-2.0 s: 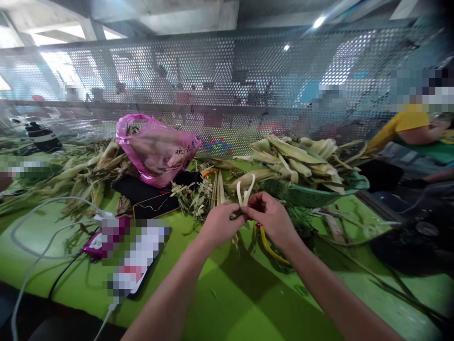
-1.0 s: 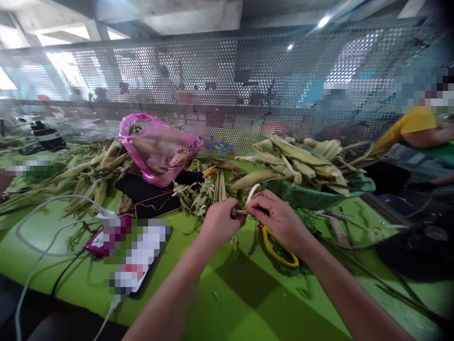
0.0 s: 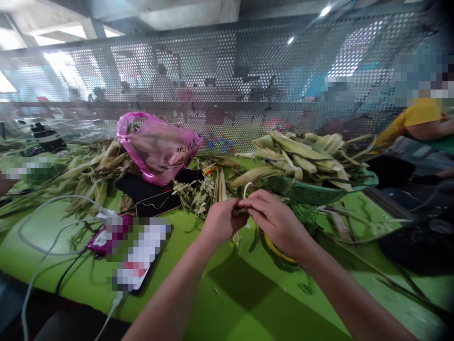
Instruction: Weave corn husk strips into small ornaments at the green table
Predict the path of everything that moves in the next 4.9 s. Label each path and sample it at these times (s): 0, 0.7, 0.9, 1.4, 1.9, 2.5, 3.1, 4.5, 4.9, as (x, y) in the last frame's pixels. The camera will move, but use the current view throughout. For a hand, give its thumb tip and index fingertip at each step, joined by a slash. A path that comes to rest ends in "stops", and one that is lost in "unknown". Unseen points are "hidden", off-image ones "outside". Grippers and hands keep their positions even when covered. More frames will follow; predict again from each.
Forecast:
woven corn husk strip ornament: (241, 207) (230, 200) (226, 197) (222, 194) (223, 194) (223, 195) (232, 200) (248, 210) (252, 213)
left hand: (246, 216)/(242, 217) (236, 195)/(233, 200) (230, 191)/(227, 197) (225, 192)/(223, 195) (229, 193)/(226, 197) (227, 191)/(227, 201) (238, 194)/(235, 201) (253, 213)/(248, 219) (263, 228)/(259, 232)
right hand: (249, 209)/(237, 207) (244, 209)/(239, 205) (236, 214)/(232, 211) (226, 214)/(223, 210) (228, 213)/(229, 209) (234, 217)/(234, 218) (246, 199)/(246, 203) (255, 196)/(260, 198) (249, 203)/(251, 206)

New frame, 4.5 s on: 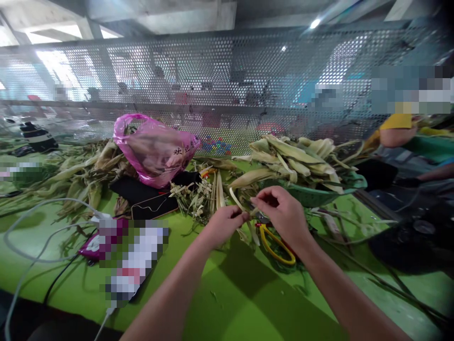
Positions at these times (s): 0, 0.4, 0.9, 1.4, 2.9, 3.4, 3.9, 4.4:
left hand: (250, 215)/(246, 221) (260, 230)/(256, 234) (243, 204)/(246, 212) (250, 207)/(254, 215) (248, 208)/(249, 215) (253, 214)/(253, 220) (257, 217)/(260, 221) (248, 206)/(248, 215)
right hand: (252, 198)/(257, 200) (246, 205)/(248, 208) (249, 199)/(249, 204) (251, 197)/(257, 204) (251, 199)/(249, 200) (251, 199)/(258, 207) (247, 204)/(248, 205) (254, 197)/(251, 194)

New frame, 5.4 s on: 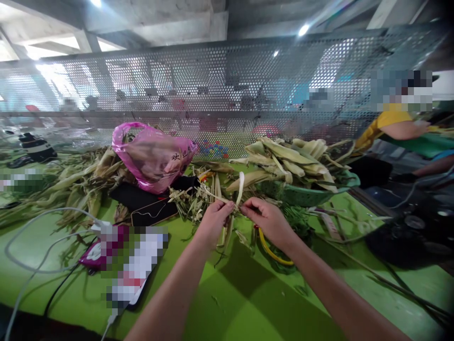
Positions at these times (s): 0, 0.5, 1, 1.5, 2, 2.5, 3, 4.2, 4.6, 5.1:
woven corn husk strip ornament: (236, 207) (242, 209) (243, 209) (242, 212) (235, 205) (228, 201) (227, 201) (235, 206) (242, 206) (236, 201)
left hand: (236, 202)/(235, 209) (248, 211)/(246, 215) (245, 214)/(245, 215) (250, 223)/(251, 223) (235, 203)/(234, 210) (230, 200)/(229, 201) (232, 203)/(229, 202) (234, 211)/(234, 213) (241, 214)/(242, 218) (238, 205)/(240, 205)
right hand: (241, 207)/(243, 212) (245, 204)/(246, 208) (247, 203)/(250, 203) (243, 209)/(243, 212) (240, 208)/(242, 213) (244, 207)/(238, 200) (236, 223)/(227, 219) (240, 212)/(238, 208) (247, 204)/(246, 203) (245, 201)/(246, 201)

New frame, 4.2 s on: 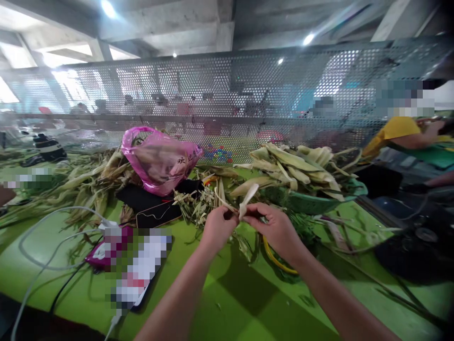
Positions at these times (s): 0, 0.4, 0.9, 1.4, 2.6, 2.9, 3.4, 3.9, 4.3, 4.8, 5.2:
woven corn husk strip ornament: (240, 211) (247, 211) (241, 207) (238, 213) (249, 213) (246, 214) (246, 217) (242, 214) (243, 217) (244, 216) (239, 214)
left hand: (238, 216)/(238, 218) (246, 219)/(246, 224) (242, 211)/(244, 211) (240, 221)/(241, 221) (250, 219)/(253, 227) (251, 222)/(246, 225) (246, 227)/(245, 226) (244, 229)/(242, 229) (245, 230)/(247, 231) (248, 223)/(241, 224) (250, 223)/(244, 222)
right hand: (245, 218)/(242, 213) (251, 210)/(251, 209) (249, 207)/(250, 207) (247, 218)/(237, 211) (261, 203)/(255, 201) (254, 219)/(248, 219) (252, 220)/(248, 223) (252, 221)/(241, 221) (249, 224)/(240, 222) (256, 212)/(253, 210) (247, 217)/(244, 214)

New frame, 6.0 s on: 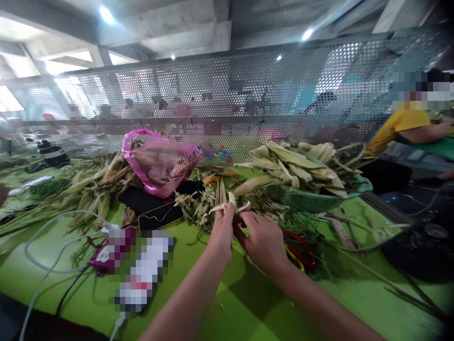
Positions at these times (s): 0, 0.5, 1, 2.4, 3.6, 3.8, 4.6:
woven corn husk strip ornament: (232, 207) (233, 207) (230, 207) (234, 209) (252, 217) (250, 216) (248, 217)
left hand: (231, 202)/(233, 202) (235, 205)/(236, 206) (234, 204)/(238, 207) (234, 202)/(236, 212) (258, 222)/(253, 229) (257, 223)/(252, 228) (266, 228)/(261, 236)
right hand: (236, 223)/(239, 222) (239, 221)/(241, 226) (240, 220)/(241, 223) (246, 211)/(244, 220) (256, 204)/(257, 211) (255, 208)/(256, 199) (252, 209)/(251, 202)

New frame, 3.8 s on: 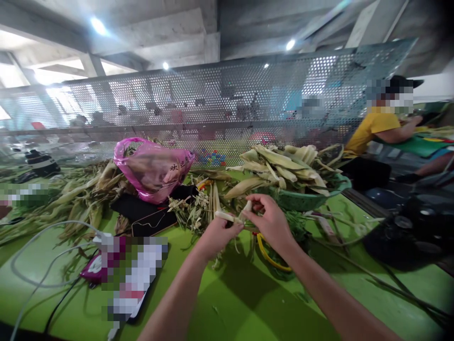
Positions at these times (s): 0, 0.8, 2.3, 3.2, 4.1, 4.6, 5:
woven corn husk strip ornament: (240, 218) (238, 218) (232, 212) (224, 208) (237, 216) (245, 220) (241, 215)
left hand: (246, 224)/(243, 229) (254, 229)/(251, 236) (231, 208)/(232, 219) (227, 206)/(224, 213) (242, 215)/(239, 223) (249, 226)/(250, 235) (244, 218)/(245, 225)
right hand: (245, 210)/(246, 201) (241, 210)/(240, 204) (243, 206)/(247, 216) (231, 225)/(240, 236) (240, 213)/(242, 210) (242, 211)/(246, 214) (249, 203)/(244, 202)

